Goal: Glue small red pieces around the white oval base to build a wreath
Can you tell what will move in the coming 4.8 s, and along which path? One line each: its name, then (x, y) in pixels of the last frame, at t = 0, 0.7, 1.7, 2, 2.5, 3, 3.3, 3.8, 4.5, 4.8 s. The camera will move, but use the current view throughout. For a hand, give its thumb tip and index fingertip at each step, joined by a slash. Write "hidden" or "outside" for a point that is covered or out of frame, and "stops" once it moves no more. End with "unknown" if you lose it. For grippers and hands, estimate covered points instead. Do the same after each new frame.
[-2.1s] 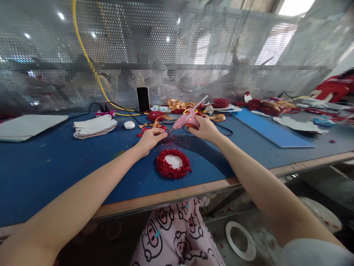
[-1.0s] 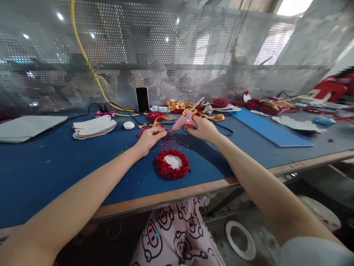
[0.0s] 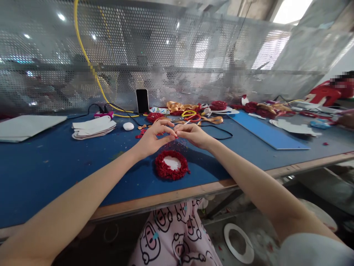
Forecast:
small red fabric piece: (176, 135) (175, 138) (174, 145) (173, 151) (172, 153) (172, 153) (173, 152) (172, 151) hidden hidden
left hand: (175, 137)/(175, 137) (175, 138)/(174, 135) (168, 156)/(173, 153) (166, 154)/(172, 153) (165, 155)/(170, 153) (166, 155)/(169, 153) (166, 155)/(169, 153) (167, 156)/(169, 153) (167, 147)/(168, 146) (157, 128)/(159, 130)
right hand: (177, 135)/(175, 136) (175, 138)/(173, 136) (176, 146)/(175, 146) (179, 152)/(176, 153) (179, 153)/(177, 155) (178, 153)/(176, 155) (177, 153)/(175, 154) (174, 149)/(177, 154) (181, 123)/(183, 131) (180, 128)/(181, 128)

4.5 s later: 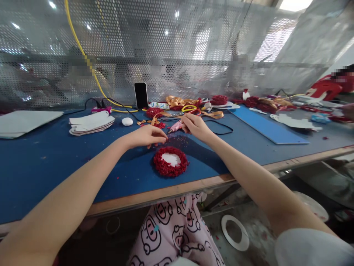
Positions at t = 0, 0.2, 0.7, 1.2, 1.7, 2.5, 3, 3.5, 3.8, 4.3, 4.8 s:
pink hot glue gun: (178, 126) (178, 126) (180, 126) (181, 120) (183, 114) (187, 116) (185, 124) (184, 125) (184, 125) (184, 125) (180, 123)
small red fabric piece: hidden hidden hidden hidden (160, 129) (172, 142) stops
left hand: (167, 142)/(168, 142) (157, 123)/(159, 125) (151, 127)/(155, 128) (156, 133)/(161, 133) (156, 133)/(162, 131) (161, 138)/(170, 143) stops
right hand: (182, 118)/(184, 126) (181, 123)/(181, 123) (185, 121)/(193, 125) unknown

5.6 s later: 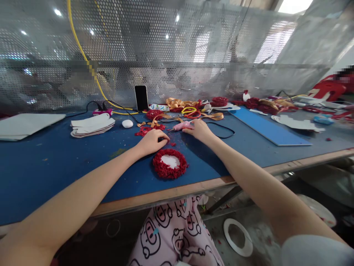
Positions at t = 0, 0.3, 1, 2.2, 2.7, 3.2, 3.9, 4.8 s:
small red fabric piece: (173, 144) (173, 144) (173, 141) (171, 134) (170, 134) (171, 133) stops
left hand: (166, 140)/(169, 142) (164, 139)/(166, 140) (165, 134)/(165, 140) (169, 134)/(170, 140) (169, 135)/(170, 141) (170, 137)/(171, 136) (172, 136)/(170, 135) (172, 135)/(169, 133)
right hand: (183, 129)/(190, 125) (178, 145)/(178, 142) (177, 139)/(177, 140) (173, 136)/(172, 135) (173, 134)/(171, 133) (175, 132)/(172, 132) stops

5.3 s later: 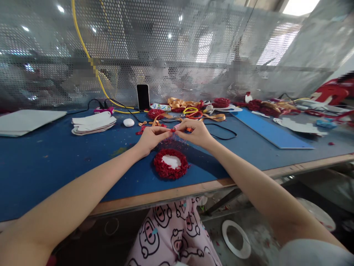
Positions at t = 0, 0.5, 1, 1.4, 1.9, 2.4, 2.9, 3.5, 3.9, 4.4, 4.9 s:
small red fabric piece: (173, 131) (173, 133) (173, 135) (173, 135) (173, 135) (173, 136) (173, 136) (172, 141) (172, 137) (172, 137) (170, 136)
left hand: (173, 134)/(171, 132) (174, 136)/(172, 135) (172, 137)/(171, 137) (170, 138)/(172, 137) (172, 137)/(172, 137) (172, 138)/(172, 139) (173, 138)/(173, 139) (173, 144)/(171, 145) (173, 139)/(172, 142) (173, 139)/(171, 141) (172, 136)/(170, 139)
right hand: (177, 132)/(176, 134) (177, 134)/(176, 136) (176, 137)/(174, 137) (176, 136)/(174, 137) (175, 135)/(174, 135) (176, 137)/(173, 138) (176, 136)/(174, 137) (175, 143)/(171, 141) (174, 137)/(173, 139) (174, 140)/(171, 137) (176, 134)/(175, 135)

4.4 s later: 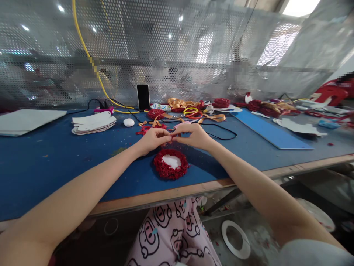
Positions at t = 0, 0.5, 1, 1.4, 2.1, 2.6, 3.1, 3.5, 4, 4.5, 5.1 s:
right hand: (174, 140)/(171, 137) (176, 134)/(175, 135) (174, 136)/(173, 136) (179, 130)/(175, 123) (182, 134)/(179, 123) (183, 133)/(178, 124) (183, 134)/(177, 124) (182, 134)/(177, 124) (182, 135)/(175, 125) (174, 137)/(173, 138) (175, 137)/(175, 139)

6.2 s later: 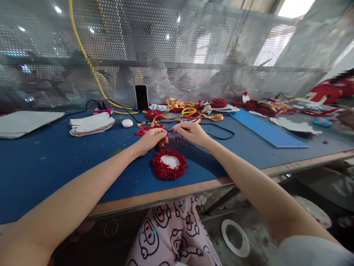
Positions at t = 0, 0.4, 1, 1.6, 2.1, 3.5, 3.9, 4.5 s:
pink hot glue gun: (177, 126) (177, 126) (177, 126) (177, 126) (177, 126) (177, 126) (182, 126) (183, 118)
right hand: (176, 129)/(175, 135) (175, 129)/(177, 136) (172, 135)/(171, 134) (173, 137)/(171, 137) (174, 138)/(173, 138) (173, 140)/(172, 140) (182, 133)/(184, 130) (184, 129)/(191, 126)

